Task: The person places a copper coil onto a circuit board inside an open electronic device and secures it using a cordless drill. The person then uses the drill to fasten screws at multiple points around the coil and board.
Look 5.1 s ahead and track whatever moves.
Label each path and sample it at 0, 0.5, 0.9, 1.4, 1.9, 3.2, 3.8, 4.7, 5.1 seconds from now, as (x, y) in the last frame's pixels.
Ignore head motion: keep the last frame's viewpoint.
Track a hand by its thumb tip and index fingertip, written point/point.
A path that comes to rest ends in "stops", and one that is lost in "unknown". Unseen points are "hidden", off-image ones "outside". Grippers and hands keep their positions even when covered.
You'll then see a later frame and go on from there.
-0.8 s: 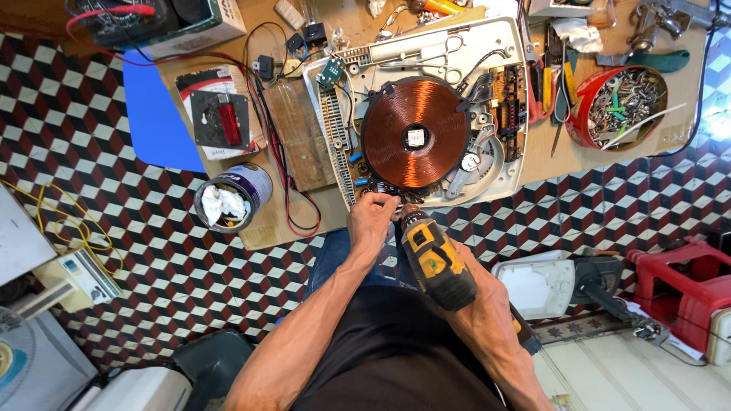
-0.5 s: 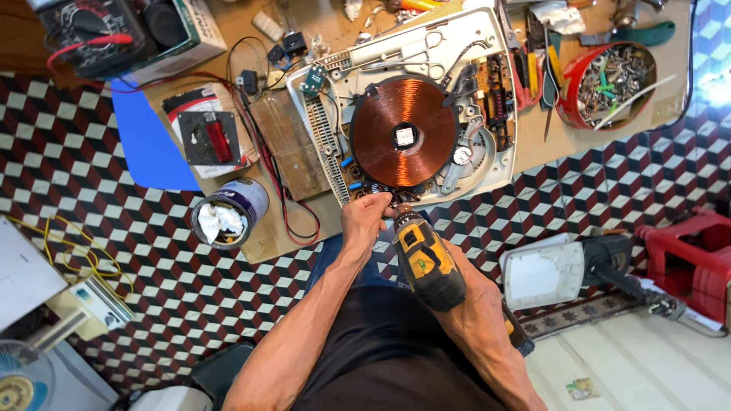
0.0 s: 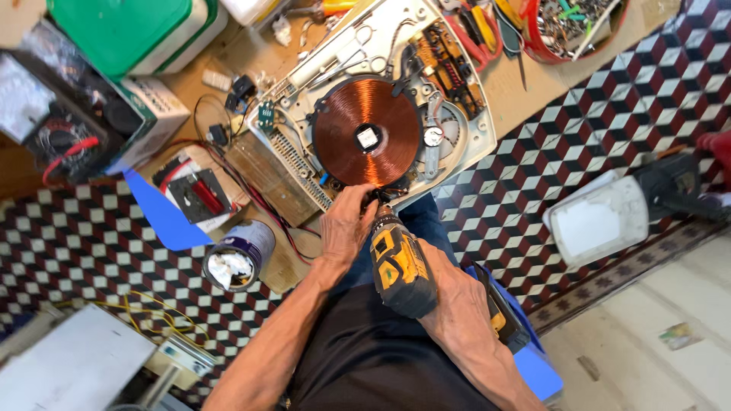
yellow and black cordless drill: (401, 269) (395, 268) (413, 255) (367, 274) (368, 270) (439, 233) (426, 242) (385, 271) (398, 270)
left hand: (375, 201)/(373, 186) (378, 198)/(392, 182) (375, 200)/(387, 179) (371, 200)/(386, 179) (365, 197)/(388, 182) (366, 209)/(370, 204) (375, 200)/(376, 205) stops
right hand: (410, 287)/(412, 235) (404, 285)/(414, 249) (411, 280)/(421, 238) (380, 296)/(395, 251) (379, 293)/(396, 262) (413, 265)/(422, 248) (402, 269)/(410, 262) (391, 293)/(398, 245) (395, 293)/(407, 246)

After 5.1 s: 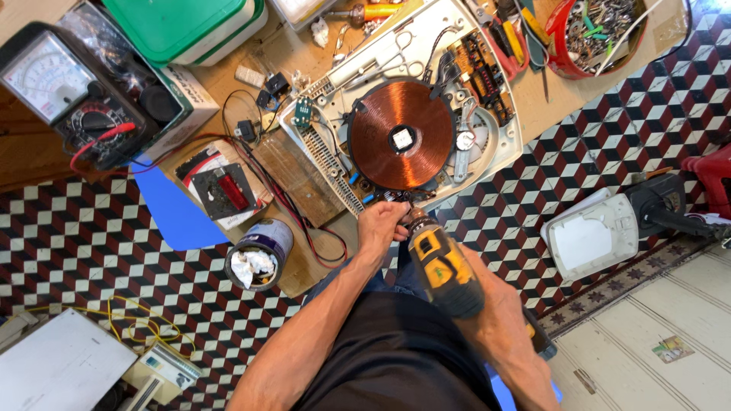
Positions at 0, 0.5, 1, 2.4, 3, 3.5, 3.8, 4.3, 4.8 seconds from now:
yellow and black cordless drill: (444, 269) (482, 238) (477, 238) (429, 268) (426, 272) (429, 271) (421, 278) (554, 286) outside
right hand: (441, 293)/(453, 246) (461, 266)/(467, 254) (456, 265)/(469, 244) (432, 290)/(439, 246) (429, 291)/(441, 246) (433, 292)/(443, 244) (426, 297)/(437, 250) (521, 301)/(530, 285) (703, 115)/(698, 90)

